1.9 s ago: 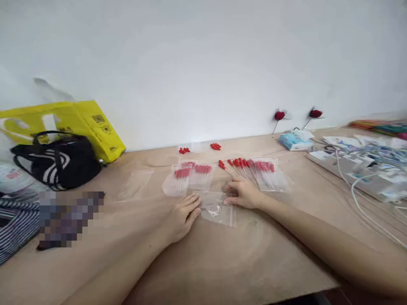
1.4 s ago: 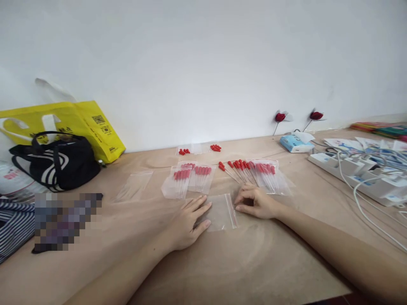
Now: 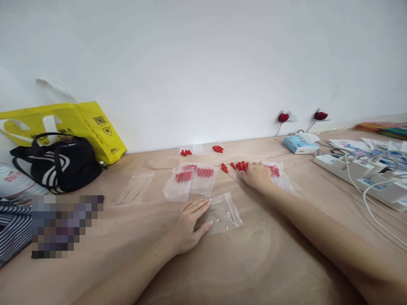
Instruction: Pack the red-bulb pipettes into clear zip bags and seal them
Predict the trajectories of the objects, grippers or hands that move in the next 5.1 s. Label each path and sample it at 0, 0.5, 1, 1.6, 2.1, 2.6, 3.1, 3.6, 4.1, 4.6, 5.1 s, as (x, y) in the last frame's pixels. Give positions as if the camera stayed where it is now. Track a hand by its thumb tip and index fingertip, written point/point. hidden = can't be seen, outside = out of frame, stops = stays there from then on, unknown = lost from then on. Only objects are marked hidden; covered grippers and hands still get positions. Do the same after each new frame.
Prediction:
red-bulb pipette: hidden hidden hidden (252, 171) (248, 177) (235, 195) (217, 214) (215, 209) stops
red-bulb pipette: hidden hidden hidden hidden hidden hidden hidden hidden (237, 171) (247, 188) (229, 204)
left hand: (210, 223)/(212, 204) (210, 224)/(211, 205) (210, 223)/(212, 205) (210, 223)/(212, 205) (209, 222)/(212, 205) (210, 222)/(211, 204) (208, 220)/(207, 196) (204, 221)/(210, 209) (203, 221)/(209, 206) stops
right hand: (242, 171)/(249, 170) (239, 177)/(247, 175) (241, 173)/(244, 173) (251, 170)/(257, 170) (249, 169)/(254, 158) (243, 185)/(244, 183) (225, 214)/(222, 214) (238, 178)/(239, 177) (238, 167)/(239, 156) (248, 182)/(253, 172) (236, 204)/(239, 197)

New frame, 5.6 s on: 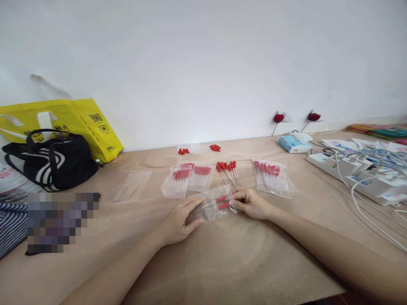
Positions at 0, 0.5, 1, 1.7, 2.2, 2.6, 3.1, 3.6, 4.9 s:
red-bulb pipette: hidden hidden (245, 173) (226, 197) (213, 203) hidden hidden hidden hidden
red-bulb pipette: hidden hidden (236, 172) (236, 172) (236, 172) (235, 171) (241, 169) (239, 181) (210, 198)
right hand: (230, 203)/(230, 210) (226, 171)/(228, 167) (244, 170)/(249, 155) (232, 194)/(232, 190) (231, 199)/(232, 205) (235, 168)/(236, 166) (239, 165)/(245, 156) (243, 175)/(249, 174) (228, 186)/(226, 187)

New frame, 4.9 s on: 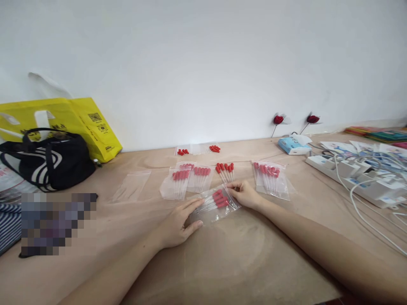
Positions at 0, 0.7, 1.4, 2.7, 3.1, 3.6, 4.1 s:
clear zip bag: (214, 204) (214, 205) (215, 204) (212, 206) (222, 204) (257, 179) (249, 175)
red-bulb pipette: (233, 174) (236, 169) (242, 190) (216, 210) hidden hidden hidden
left hand: (200, 222)/(205, 200) (200, 222)/(205, 203) (200, 221)/(205, 202) (201, 222)/(206, 203) (202, 223)/(208, 203) (201, 223)/(206, 202) (148, 184)/(141, 179)
right hand: (228, 187)/(226, 188) (235, 168)/(237, 158) (243, 183)/(248, 180) (229, 208)/(232, 210) (239, 191)/(245, 193) (258, 162)/(260, 160) (253, 165)/(251, 163)

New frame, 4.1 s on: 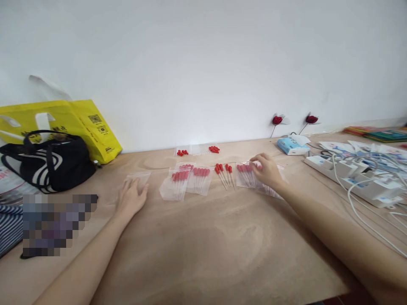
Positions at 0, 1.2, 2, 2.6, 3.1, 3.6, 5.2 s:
clear zip bag: (134, 185) (215, 210) stops
red-bulb pipette: (231, 175) (231, 175) (231, 175) (232, 176) (238, 169) (233, 189) (211, 213)
red-bulb pipette: hidden hidden hidden hidden (229, 175) (229, 175) (237, 172)
left hand: (148, 185)/(141, 180) (204, 225)/(209, 207) (201, 218)/(206, 203) (202, 220)/(206, 204) (202, 220)/(206, 204) (202, 219)/(204, 200) (199, 224)/(204, 215)
right hand: (252, 166)/(250, 164) (233, 204)/(228, 206) (238, 237)/(219, 217) (232, 169)/(232, 166) (237, 164)/(236, 155) (236, 182)/(240, 174) (237, 166)/(236, 157)

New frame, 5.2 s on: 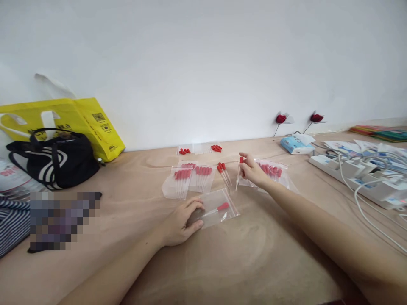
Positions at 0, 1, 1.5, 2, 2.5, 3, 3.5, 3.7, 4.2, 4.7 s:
red-bulb pipette: (239, 171) (214, 207) (213, 207) hidden hidden hidden hidden hidden hidden hidden
red-bulb pipette: (226, 174) (226, 174) (233, 173) (240, 173) (235, 182) (216, 202) (213, 206) hidden hidden hidden
red-bulb pipette: hidden hidden hidden (223, 174) (223, 174) (223, 174) (223, 174) (223, 173) (232, 168) (236, 185)
left hand: (201, 222)/(206, 213) (201, 222)/(206, 201) (201, 223)/(206, 203) unknown
right hand: (239, 165)/(238, 155) (227, 201)/(225, 204) unknown

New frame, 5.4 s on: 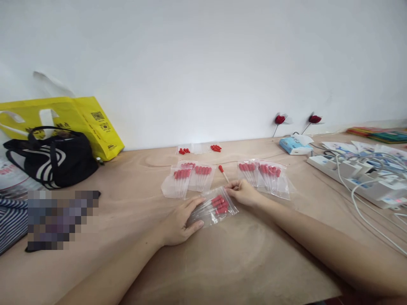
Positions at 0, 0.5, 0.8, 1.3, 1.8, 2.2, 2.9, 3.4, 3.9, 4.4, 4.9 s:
red-bulb pipette: (225, 175) (233, 177) (237, 178) (220, 191) (210, 200) hidden hidden hidden hidden hidden hidden

